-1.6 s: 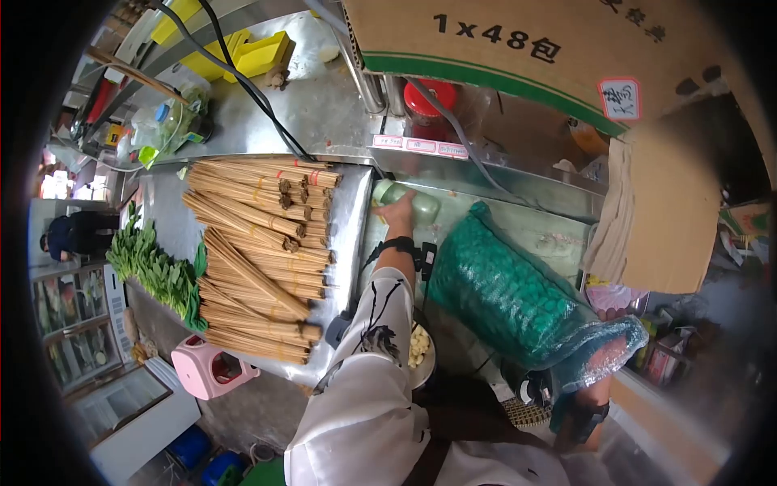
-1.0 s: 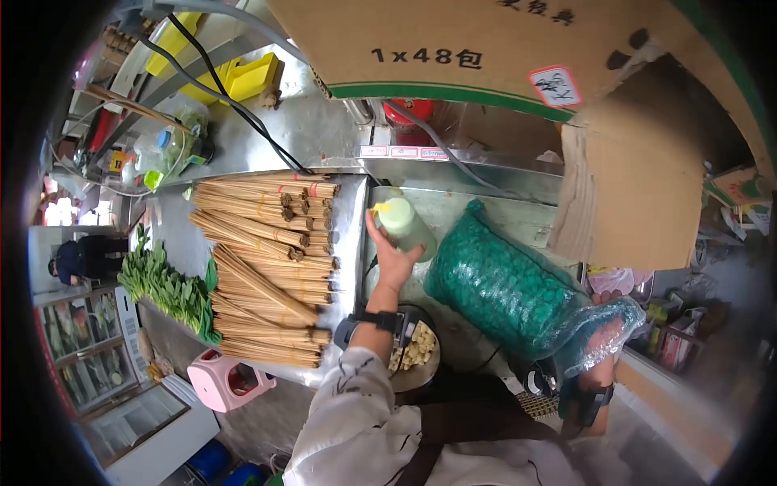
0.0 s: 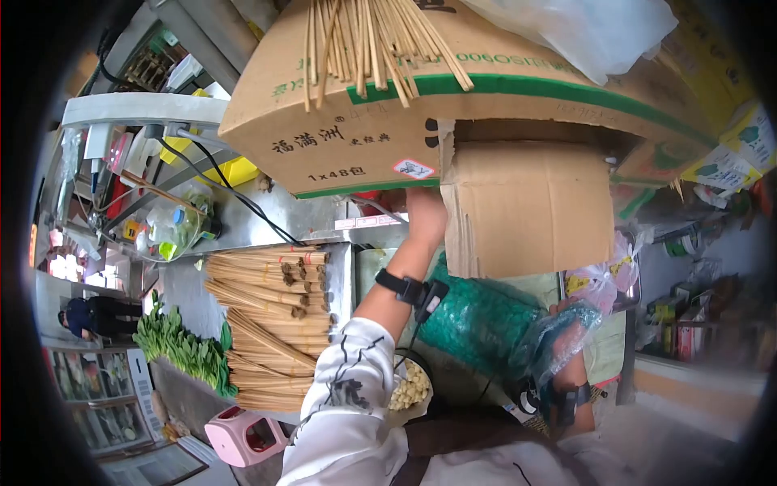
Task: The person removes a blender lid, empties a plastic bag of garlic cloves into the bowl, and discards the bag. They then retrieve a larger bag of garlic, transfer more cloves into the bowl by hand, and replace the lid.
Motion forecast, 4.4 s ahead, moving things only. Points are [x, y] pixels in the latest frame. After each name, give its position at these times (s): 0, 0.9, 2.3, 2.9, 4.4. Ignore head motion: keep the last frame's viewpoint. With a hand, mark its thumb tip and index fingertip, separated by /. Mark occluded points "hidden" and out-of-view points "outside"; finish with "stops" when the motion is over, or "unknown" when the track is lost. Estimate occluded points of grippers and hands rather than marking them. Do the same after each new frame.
large green plastic bag of garlic: [492, 326] [491, 332] [467, 345] [469, 354] [401, 283]
left hand: [440, 188]/[429, 170] [438, 187]/[431, 176] [466, 385]/[464, 366] [466, 392]/[471, 378] [374, 257]/[378, 246]
right hand: [578, 317]/[568, 301] [579, 324]/[573, 317] [561, 328]/[554, 334] [552, 340]/[543, 343] [428, 306]/[416, 289]

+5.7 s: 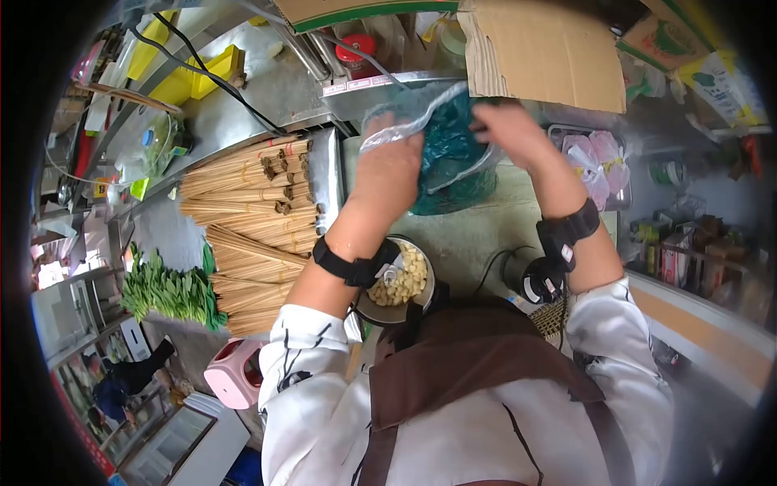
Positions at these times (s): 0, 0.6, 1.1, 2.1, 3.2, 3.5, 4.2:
handful of peeled garlic cloves: hidden hidden hidden hidden [448, 155] [425, 141] [429, 184]
left hand: [407, 166]/[416, 138] [425, 148]/[433, 126] [404, 131]/[397, 124] [423, 164]/[413, 156] [441, 158]/[439, 157] [401, 113]/[418, 111] [420, 187]/[425, 168]
right hand: [468, 107]/[460, 113] [468, 121]/[466, 119] [472, 136]/[467, 127] [461, 125]/[475, 115] [435, 126]/[440, 129] [418, 109]/[412, 118] [432, 175]/[429, 162]

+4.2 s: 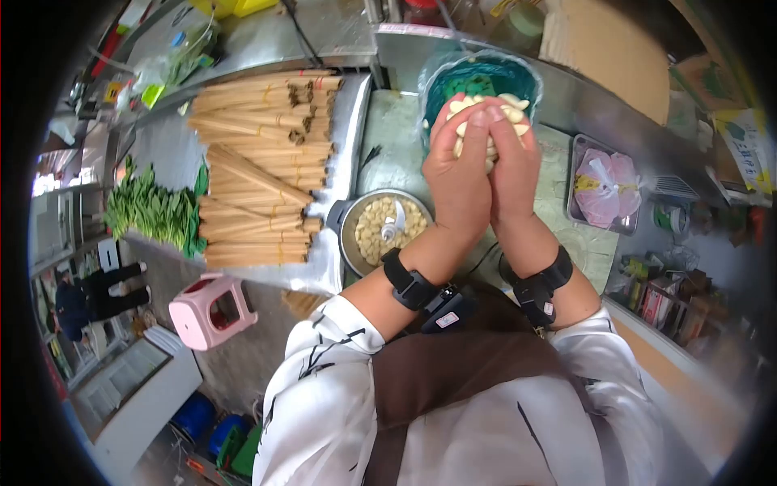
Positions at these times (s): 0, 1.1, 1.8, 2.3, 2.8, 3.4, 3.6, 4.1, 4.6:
handful of peeled garlic cloves: [486, 122] [379, 243] hidden hidden hidden hidden hidden hidden hidden
left hand: [479, 119]/[483, 107] [347, 242]/[355, 235] [357, 273]/[347, 266] [354, 267]/[349, 261] [356, 249]/[352, 244] [324, 255]/[321, 249] [331, 236]/[330, 229] [359, 217]/[355, 220] [354, 245]/[349, 250]
right hand: [492, 113]/[489, 104] [389, 225]/[393, 215] [394, 147]/[394, 135] [391, 139]/[392, 137] [365, 167]/[352, 165] [426, 280]/[426, 279] [499, 272]/[490, 267] [545, 336]/[540, 328] [606, 316]/[603, 311]

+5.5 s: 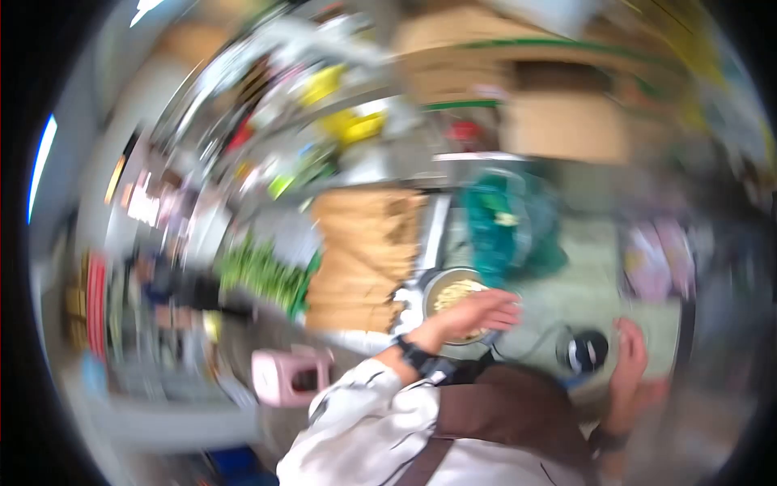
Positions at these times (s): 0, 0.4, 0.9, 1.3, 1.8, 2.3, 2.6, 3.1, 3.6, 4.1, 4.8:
left hand: [503, 296]/[516, 301] [389, 337]/[396, 334] outside [280, 426]/[283, 421] [442, 258]/[447, 247] [492, 216]/[495, 208] [478, 207]/[480, 201] [498, 195]/[500, 189] [487, 174]/[484, 172] [484, 194]/[483, 191] [494, 200]/[492, 190]
right hand: [624, 335]/[620, 325] [407, 363]/[386, 343] [364, 363]/[344, 352] [378, 338]/[365, 327] [519, 243]/[505, 235] [522, 200]/[522, 197] [516, 195]/[515, 196] [513, 199]/[512, 200] [540, 200]/[539, 200] [515, 184]/[516, 183] [510, 194]/[512, 188]

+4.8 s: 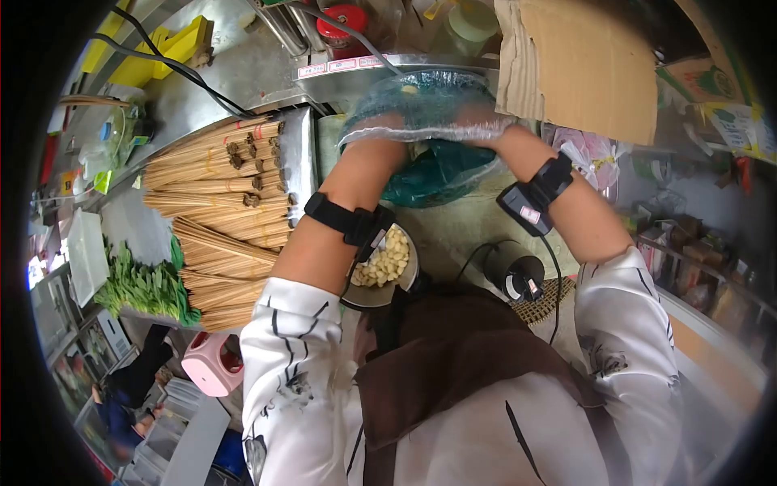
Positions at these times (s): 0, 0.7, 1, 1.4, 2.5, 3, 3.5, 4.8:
handful of peeled garlic cloves: hidden hidden [425, 137] [431, 157] [351, 281] hidden hidden hidden
left hand: [410, 146]/[402, 123] [416, 99]/[427, 103] [417, 121]/[411, 129] [371, 132]/[412, 137] [323, 274]/[339, 254] [380, 243]/[345, 211] [378, 218]/[381, 207] [379, 241]/[361, 217]
right hand: [432, 131]/[430, 114] [422, 114]/[415, 112] [424, 117]/[409, 126] [417, 129]/[406, 124] [344, 282]/[340, 261] [378, 292]/[373, 278] [414, 217]/[423, 196] [450, 160]/[470, 151]

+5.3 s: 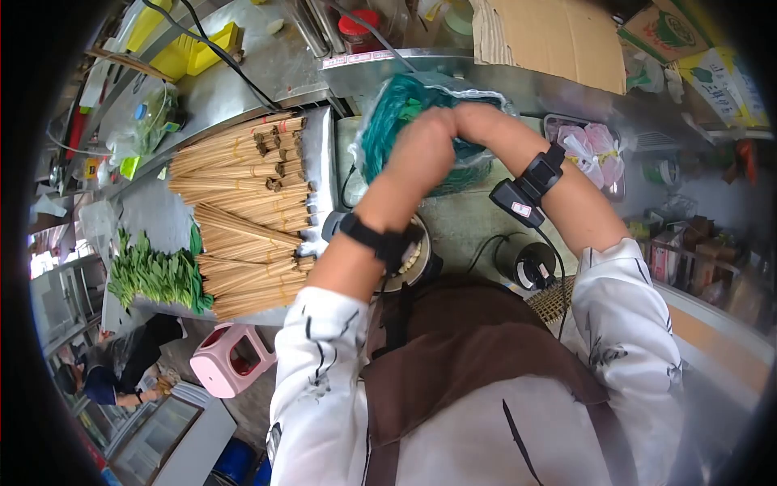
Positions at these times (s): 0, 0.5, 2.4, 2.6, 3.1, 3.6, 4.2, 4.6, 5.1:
large green plastic bag of garlic: [427, 128] [427, 135] [426, 138] [424, 146] [424, 146] [424, 146] [424, 152] [444, 145] [421, 124]
handful of peeled garlic cloves: hidden hidden [409, 112] [399, 142] [362, 229] [374, 252] hidden hidden hidden
left hand: [439, 133]/[450, 130] [416, 151]/[411, 136] [408, 108]/[417, 107] [397, 130]/[402, 126] [353, 229]/[347, 217] [344, 235]/[356, 231] [386, 194]/[363, 186] [378, 160]/[367, 152] [437, 166]/[452, 140]
right hand: [446, 124]/[447, 123] [453, 125]/[449, 117] [412, 84]/[404, 89] [406, 111]/[396, 120] [355, 215]/[360, 203] [368, 222]/[372, 229] [432, 188]/[423, 166] [509, 149]/[503, 133] [512, 80]/[501, 59]

